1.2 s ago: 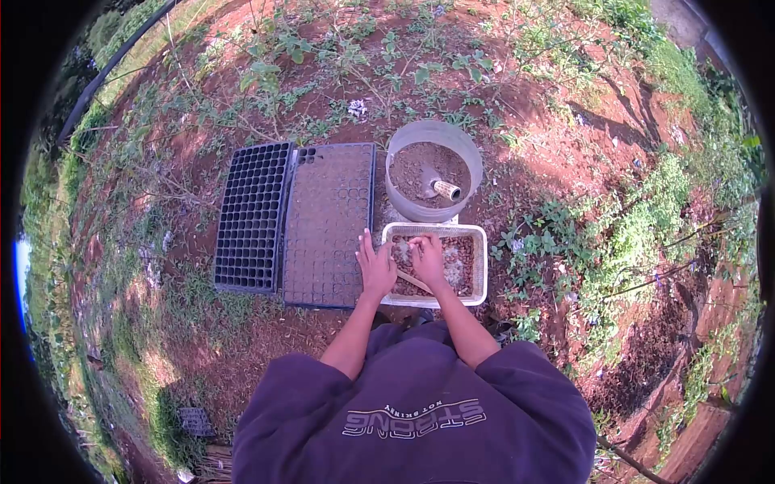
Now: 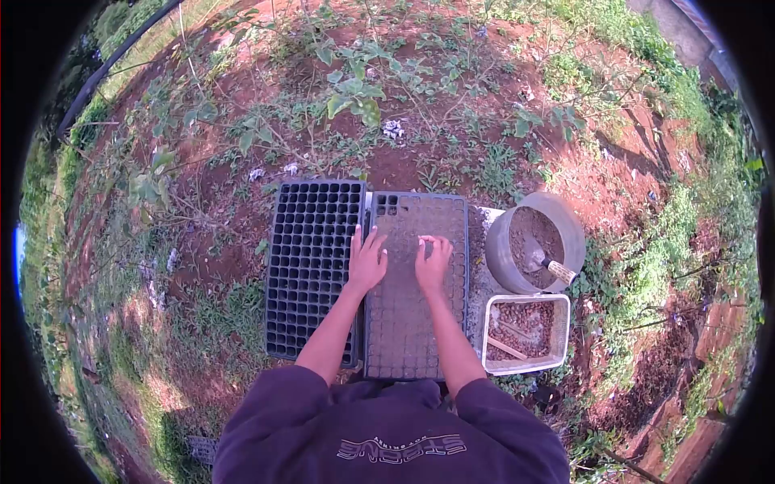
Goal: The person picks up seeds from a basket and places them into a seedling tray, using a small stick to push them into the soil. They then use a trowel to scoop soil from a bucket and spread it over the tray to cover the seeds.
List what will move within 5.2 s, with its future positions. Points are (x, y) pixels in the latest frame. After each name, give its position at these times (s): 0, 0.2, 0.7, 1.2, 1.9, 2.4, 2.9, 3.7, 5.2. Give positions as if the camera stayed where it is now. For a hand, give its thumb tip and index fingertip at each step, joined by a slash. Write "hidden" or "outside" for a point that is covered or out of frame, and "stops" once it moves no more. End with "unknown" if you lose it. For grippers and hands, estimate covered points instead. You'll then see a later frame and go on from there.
small thin wooden stick: (426, 241) (416, 223) (409, 208) (407, 210) hidden hidden hidden hidden (397, 244)
left hand: (382, 252)/(382, 237) (388, 236)/(385, 217) (384, 237)/(387, 216) (385, 236)/(387, 216) (385, 233)/(387, 217) (411, 273)/(411, 271) (497, 337)/(499, 320) (494, 336)/(500, 323) (387, 246)/(386, 239)
right hand: (422, 241)/(425, 238) (415, 224)/(418, 220) (416, 217)/(417, 210) (408, 222)/(408, 209) (419, 233)/(422, 221) (468, 291)/(466, 284) (519, 327)/(518, 321) (512, 329)/(514, 325) (404, 249)/(403, 243)

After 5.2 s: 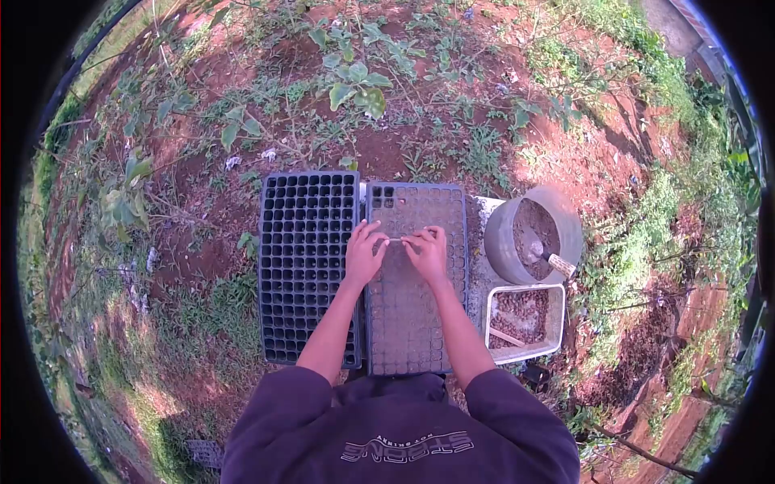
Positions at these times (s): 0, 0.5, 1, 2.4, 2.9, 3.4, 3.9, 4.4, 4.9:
small thin wooden stick: (397, 240) (403, 212) (408, 199) (410, 226) (392, 268) (361, 304) (373, 311) (422, 281) (414, 250)
left hand: (387, 243)/(385, 235) (388, 225)/(382, 205) (388, 222)/(382, 207) (394, 225)/(391, 213) (384, 268)/(380, 264) (331, 299)/(328, 298) (342, 302)/(343, 302) (396, 272)/(391, 268) (385, 244)/(381, 240)
right hand: (406, 245)/(405, 239) (412, 216)/(408, 212) (418, 203)/(412, 200) (421, 229)/(419, 225) (403, 270)/(401, 266) (392, 311)/(409, 304) (370, 322)/(367, 313) (415, 287)/(415, 279) (411, 255)/(408, 246)

